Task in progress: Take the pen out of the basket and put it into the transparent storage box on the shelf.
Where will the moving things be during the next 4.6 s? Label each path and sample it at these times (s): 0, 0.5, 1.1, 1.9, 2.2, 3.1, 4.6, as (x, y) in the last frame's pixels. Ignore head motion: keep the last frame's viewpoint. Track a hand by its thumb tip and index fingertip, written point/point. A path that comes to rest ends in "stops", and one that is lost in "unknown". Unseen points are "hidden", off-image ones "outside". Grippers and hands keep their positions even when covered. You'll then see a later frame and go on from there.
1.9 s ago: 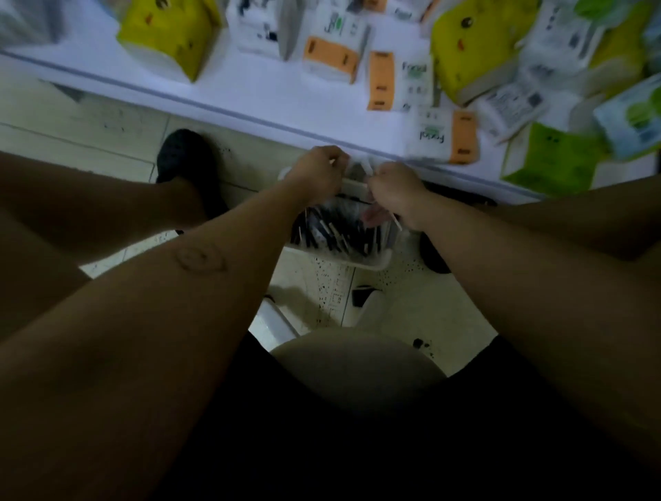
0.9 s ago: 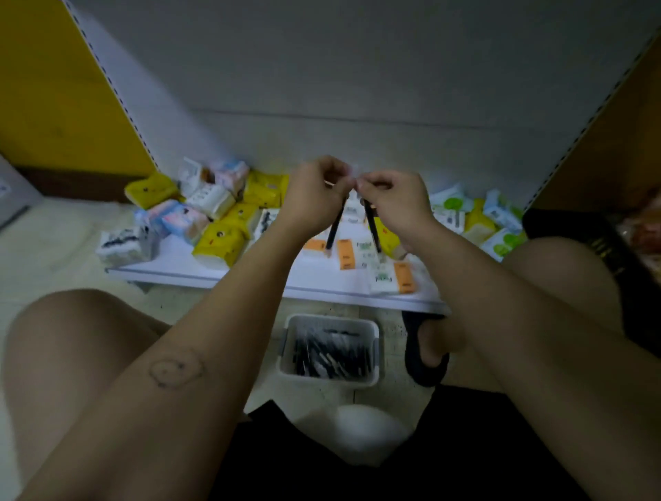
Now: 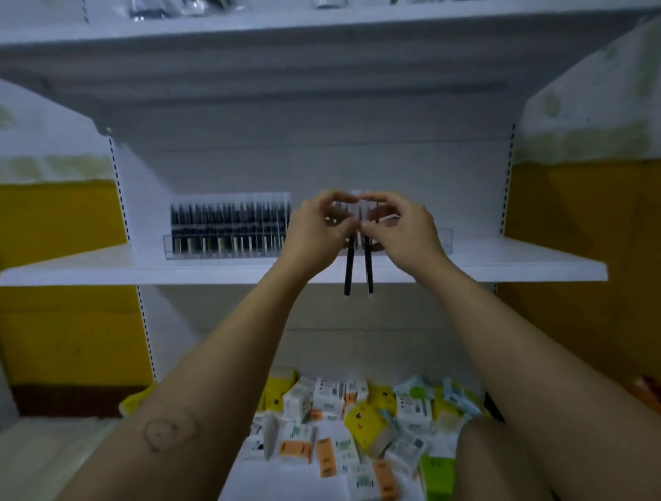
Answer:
black pen with clear cap: (351, 250) (366, 183) (366, 189) (369, 201) (370, 216) hidden hidden
black pen with clear cap: (368, 250) (379, 185) (381, 195) (376, 218) (375, 220) (375, 220) hidden
left hand: (358, 217)/(358, 200) (371, 154)/(371, 141) (371, 167)/(372, 157) (372, 173)/(370, 164) (373, 186)/(372, 177) (348, 216)/(349, 203) (308, 466)/(296, 449)
right hand: (360, 219)/(360, 193) (375, 154)/(377, 132) (381, 172)/(383, 158) (375, 212)/(372, 183) (378, 216)/(376, 182) (354, 233)/(359, 196) (308, 484)/(311, 463)

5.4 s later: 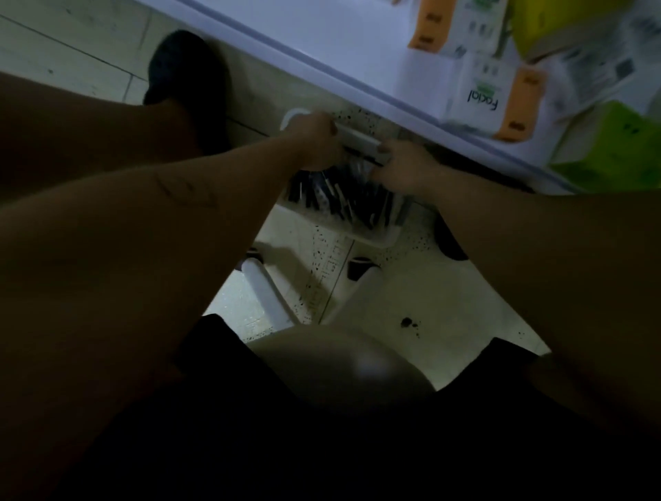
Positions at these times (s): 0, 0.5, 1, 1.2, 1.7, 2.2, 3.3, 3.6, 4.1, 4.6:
right hand: (360, 168)/(377, 151) (349, 191)/(360, 184) (341, 188)/(343, 193) (355, 185)/(358, 191) (372, 186)/(389, 179) (386, 163)/(376, 156) unknown

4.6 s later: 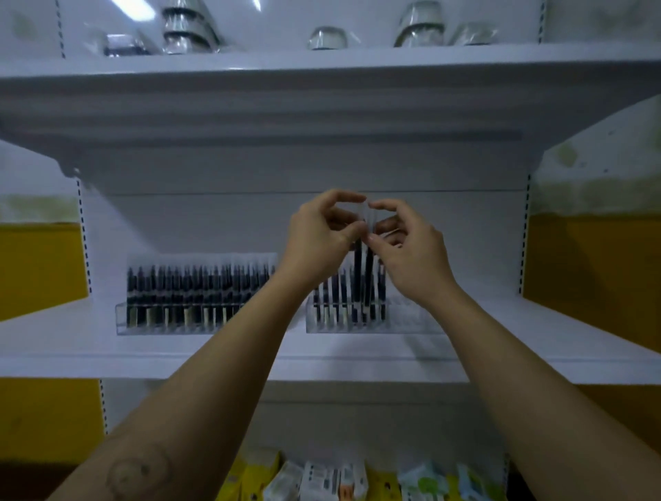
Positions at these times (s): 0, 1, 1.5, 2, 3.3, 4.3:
black pen with clear cap: (358, 256) (370, 268) (372, 279) (371, 289) hidden hidden
black pen with clear cap: (369, 260) (383, 262) (384, 270) (381, 287) (372, 301) hidden
left hand: (364, 223)/(365, 199) (377, 243)/(376, 228) (380, 251)/(376, 239) (374, 256)/(373, 247) (334, 371)/(325, 326) outside
right hand: (367, 231)/(370, 203) (381, 241)/(385, 222) (381, 252)/(382, 233) (388, 271)/(376, 246) (337, 356)/(341, 301) outside

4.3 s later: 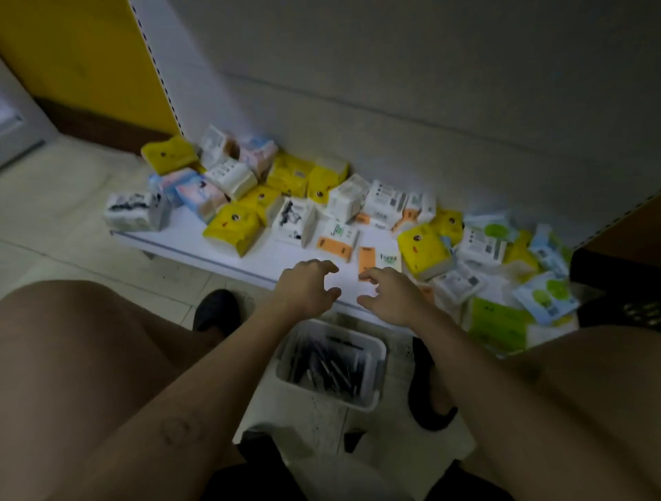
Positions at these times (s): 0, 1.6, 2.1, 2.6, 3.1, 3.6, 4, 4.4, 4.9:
black pen with clear cap: hidden hidden hidden hidden hidden hidden (314, 334) (320, 267) (430, 175)
black pen with clear cap and pale end: hidden hidden hidden hidden hidden (345, 347) (360, 339) (379, 288) (492, 190)

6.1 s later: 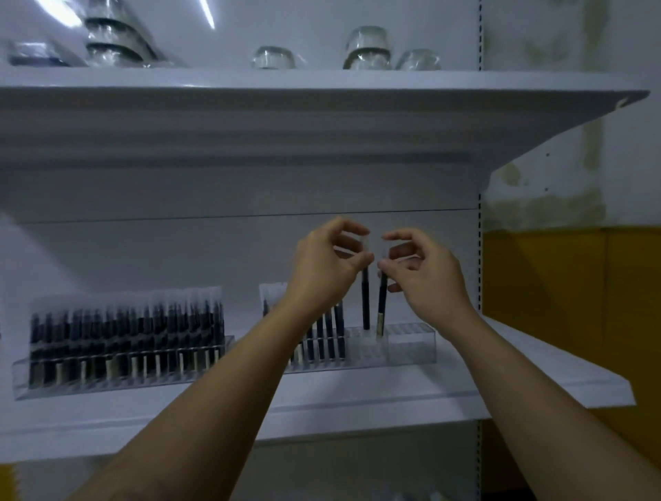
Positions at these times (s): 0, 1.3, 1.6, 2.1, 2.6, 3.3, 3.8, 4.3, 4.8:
black pen with clear cap: (366, 284) (348, 303) (347, 311) (346, 315) hidden hidden hidden hidden hidden
black pen with clear cap and pale end: (382, 291) (362, 300) (359, 314) stops
left hand: (375, 252)/(369, 232) (355, 271)/(352, 270) (348, 275)/(347, 280) (346, 270)/(339, 260) (309, 374)/(305, 338) outside outside outside outside
right hand: (379, 258)/(383, 236) (357, 273)/(360, 258) (360, 285)/(354, 277) (357, 288)/(355, 264) (315, 367)/(312, 322) outside outside outside outside

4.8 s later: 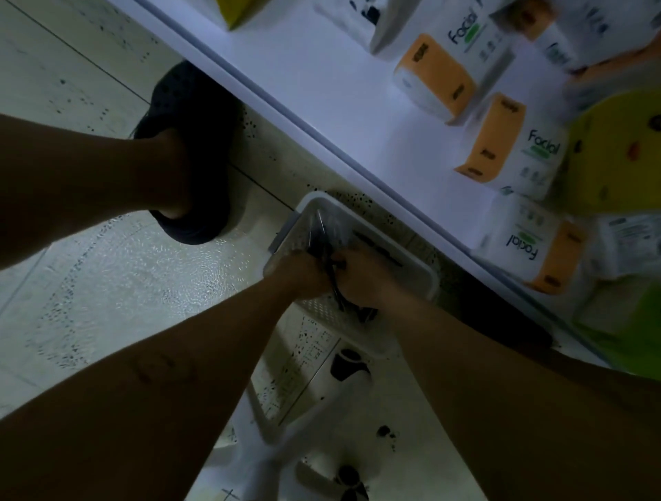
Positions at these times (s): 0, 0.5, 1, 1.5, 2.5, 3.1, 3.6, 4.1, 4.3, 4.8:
left hand: (331, 277)/(326, 274) (324, 260)/(312, 265) (327, 269)/(333, 271) (405, 256)/(413, 253) unknown
right hand: (338, 269)/(332, 258) (324, 271)/(323, 263) (345, 265)/(351, 257) (453, 272)/(433, 277) unknown

